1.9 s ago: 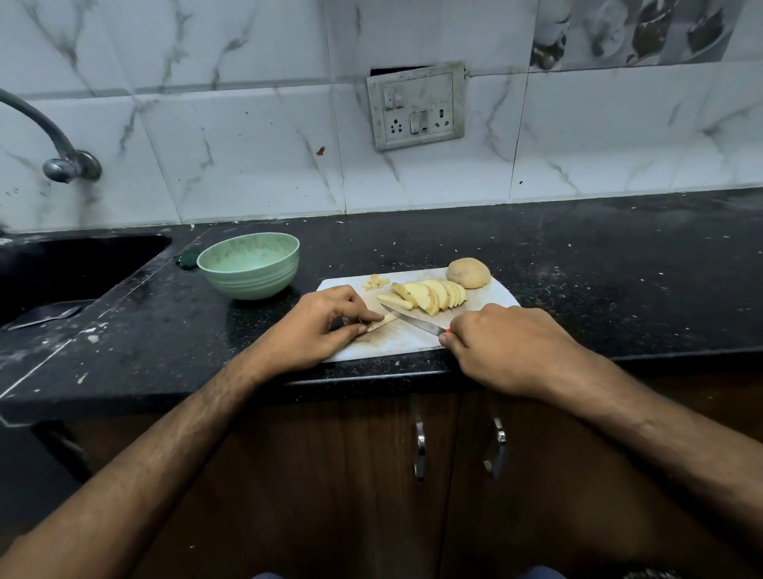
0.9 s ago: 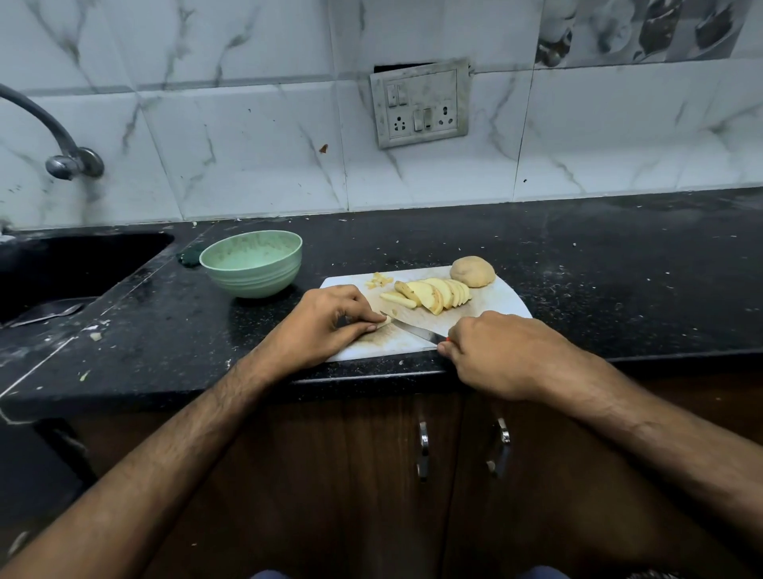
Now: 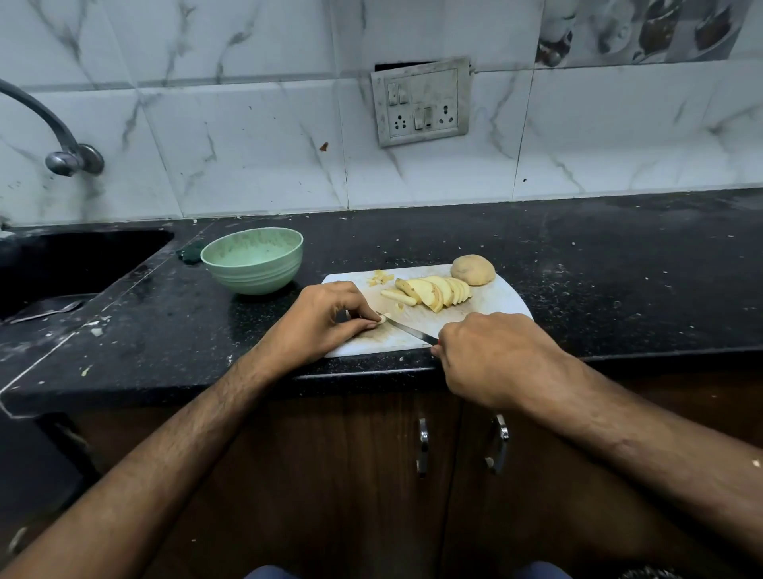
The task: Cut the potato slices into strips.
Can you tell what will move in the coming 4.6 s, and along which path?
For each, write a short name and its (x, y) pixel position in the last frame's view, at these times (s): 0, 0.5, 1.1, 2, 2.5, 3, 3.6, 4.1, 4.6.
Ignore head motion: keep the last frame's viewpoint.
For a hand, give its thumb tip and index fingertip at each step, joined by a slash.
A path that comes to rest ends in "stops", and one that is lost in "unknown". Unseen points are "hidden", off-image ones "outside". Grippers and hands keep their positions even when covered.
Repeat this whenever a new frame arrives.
knife with orange handle: (423, 337) (422, 326) (418, 326) (445, 332) (445, 250) stops
left hand: (377, 324)/(378, 319) (372, 325)/(365, 298) (368, 323)/(368, 293) (371, 323)/(388, 318) (391, 302)/(400, 297) (401, 304)/(405, 296) (374, 307)/(400, 300) (399, 305)/(404, 298) (382, 288)/(378, 284)
right hand: (435, 343)/(450, 349) (433, 328)/(453, 342) (429, 329)/(453, 349) (456, 335)/(490, 349) (455, 262)/(471, 294) (452, 259)/(458, 291) (449, 263)/(457, 294) stops

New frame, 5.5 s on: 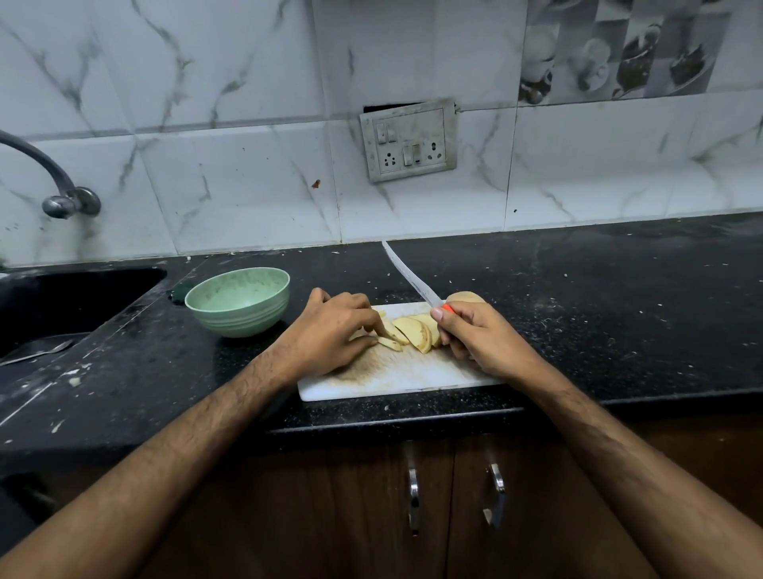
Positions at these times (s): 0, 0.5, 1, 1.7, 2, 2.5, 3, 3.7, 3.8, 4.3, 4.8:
knife with orange handle: (428, 294) (422, 296) (420, 347) (421, 372) (408, 368) (406, 371) (404, 374) (398, 380) (407, 366) (432, 286) (436, 286)
thin potato strip: (384, 341) (385, 347) (375, 361) (374, 364) (365, 368) (362, 369) (357, 371) (355, 372) (356, 371) hidden hidden
left hand: (379, 335)/(385, 329) (374, 341)/(381, 337) (367, 356)/(376, 352) (366, 367)/(374, 359) (358, 369)/(370, 365) (354, 368)/(360, 366) (354, 369)/(361, 366) (356, 371)/(348, 342) (356, 369)/(352, 340) (382, 352)/(395, 338) (402, 352)/(408, 345)
right hand: (433, 308)/(444, 338) (428, 310)/(442, 339) (433, 352)/(454, 376) (437, 383)/(447, 384) (423, 374)/(442, 390) (423, 377)/(440, 393) (422, 383)/(437, 396) (416, 386)/(432, 396) (426, 372)/(450, 394) (440, 297)/(443, 330) (447, 299)/(450, 332)

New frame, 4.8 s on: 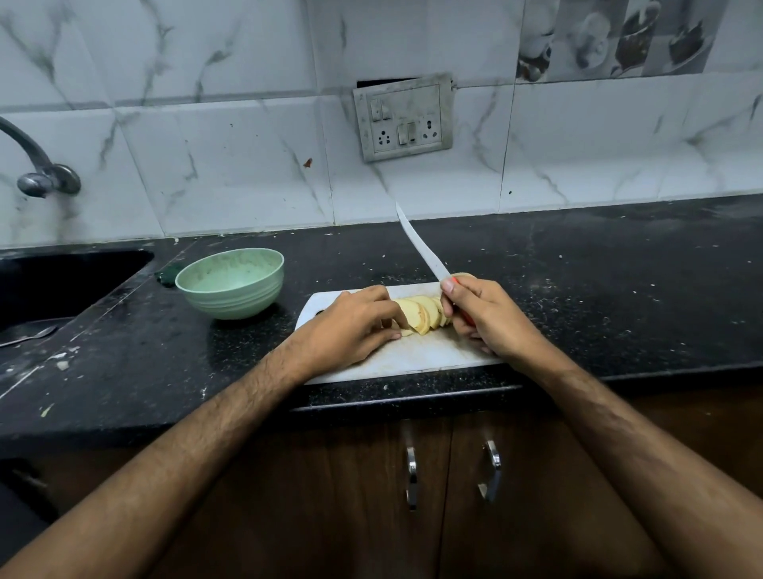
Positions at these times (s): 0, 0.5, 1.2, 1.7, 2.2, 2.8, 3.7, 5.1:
knife with orange handle: (435, 265) (434, 265) (434, 264) (435, 264) (436, 264) (431, 268) (417, 345) (433, 370)
half-round potato slice: (395, 319) (395, 319) (395, 319) (395, 319) (399, 309) (379, 338) (388, 344) (389, 344)
left hand: (400, 333)/(405, 326) (396, 330)/(405, 325) (381, 321)/(391, 324) (384, 321)/(380, 296) (388, 307)/(391, 299) (366, 321)/(379, 322) (394, 346)/(374, 342) (385, 345)/(371, 340)
right hand: (446, 278)/(448, 311) (445, 279)/(449, 312) (445, 280)/(449, 313) (447, 279)/(449, 311) (447, 279)/(449, 312) (442, 280)/(447, 314) (426, 345)/(445, 355) (443, 379)/(466, 392)

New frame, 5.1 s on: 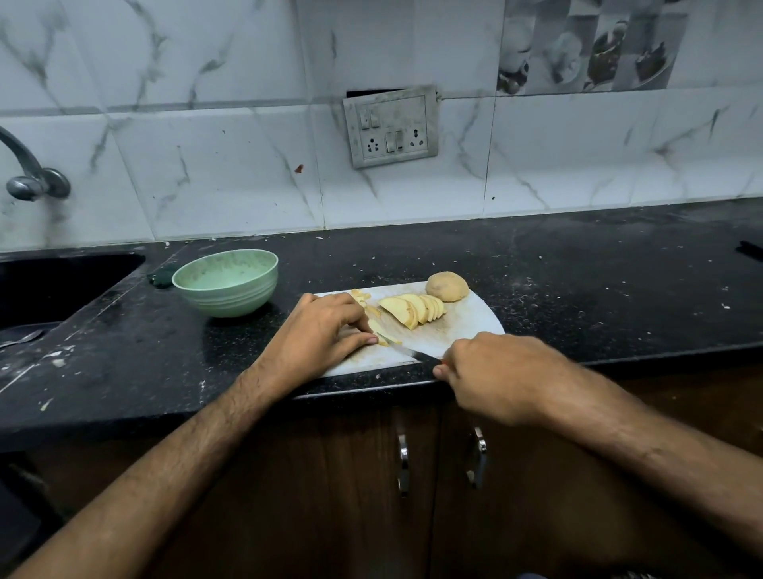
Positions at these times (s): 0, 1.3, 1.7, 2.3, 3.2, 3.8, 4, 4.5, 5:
knife with orange handle: (422, 357) (412, 347) (405, 340) (394, 333) (381, 351) (401, 308) (409, 278) (414, 270) (415, 270)
thin potato strip: hidden (368, 338) (368, 339) (363, 340) (351, 342) (349, 342) hidden hidden hidden
left hand: (377, 338)/(364, 333) (360, 342)/(369, 335) (358, 343)/(361, 340) (358, 341)/(350, 333) (347, 340)/(336, 341) (352, 338)/(337, 339) (357, 340)/(353, 327) (373, 326)/(386, 324) (365, 317)/(368, 315)
right hand: (432, 364)/(453, 377) (422, 348)/(440, 361) (416, 337)/(435, 350) (407, 336)/(428, 352) (392, 353)/(413, 365) (412, 311)/(438, 340) (419, 284)/(442, 315) (427, 282)/(435, 313) (428, 282)/(439, 314)

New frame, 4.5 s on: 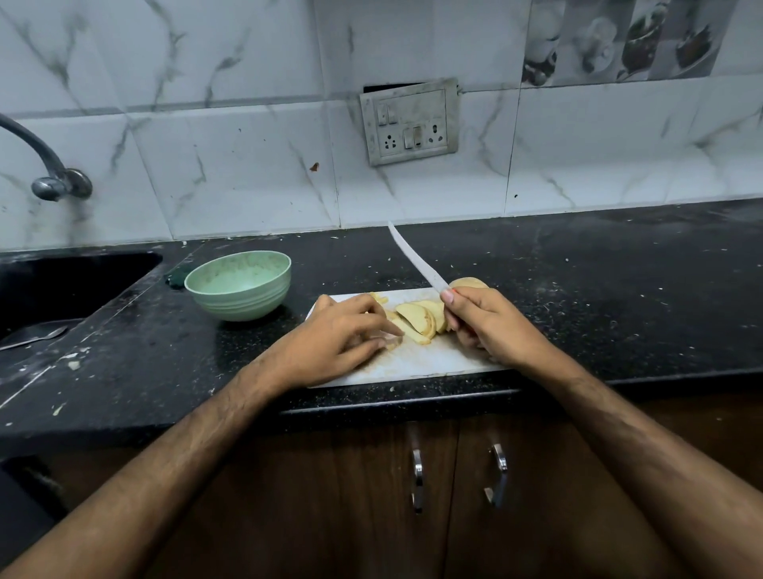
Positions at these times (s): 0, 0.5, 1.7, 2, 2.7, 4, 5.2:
knife with orange handle: (432, 276) (433, 276) (436, 273) (437, 274) (430, 282) (422, 359) (406, 355)
short potato strip: hidden hidden hidden hidden (387, 339) (381, 339) (371, 343)
left hand: (387, 335)/(401, 332) (380, 323)/(382, 322) (405, 303)/(394, 301) (398, 314)/(398, 307) (383, 332)/(386, 330) (384, 336)/(373, 341) (372, 338)/(359, 347)
right hand: (446, 289)/(454, 322) (446, 290)/(458, 324) (450, 288)/(459, 322) (449, 287)/(459, 322) (442, 293)/(458, 328) (438, 371)/(451, 378) (417, 362)/(439, 373)

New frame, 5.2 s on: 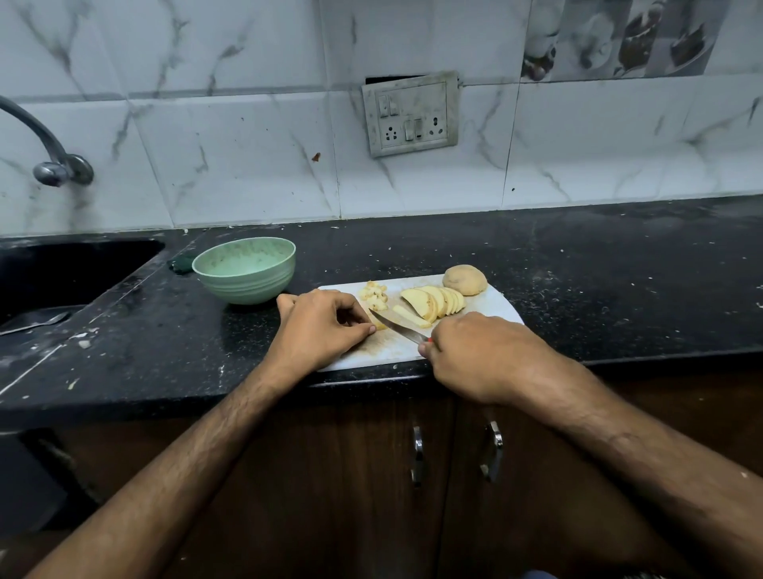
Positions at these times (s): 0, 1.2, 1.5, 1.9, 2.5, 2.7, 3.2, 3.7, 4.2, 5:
knife with orange handle: (410, 333) (451, 251) (453, 252) (452, 252) (453, 251) (452, 253) (441, 291) (453, 339) (449, 324) (428, 345)
long potato strip: (411, 316) (411, 316) (411, 316) (411, 316) (417, 317) (417, 319) (405, 323) (405, 323) (404, 323) (392, 328)
left hand: (375, 320)/(363, 328) (400, 318)/(397, 315) (389, 310)/(388, 307) (376, 282)/(386, 283) (401, 306)/(410, 298) (397, 315)/(407, 305) (388, 326)/(395, 317) (387, 329)/(402, 321) (385, 329)/(397, 321) (384, 333)/(385, 327)
right hand: (420, 339)/(440, 350) (457, 261)/(469, 292) (461, 265)/(466, 297) (460, 267)/(464, 298) (460, 266)/(465, 299) (457, 267)/(462, 299) (452, 299)/(472, 332) (462, 344)/(481, 358) (462, 327)/(481, 343) (440, 352)/(458, 361)

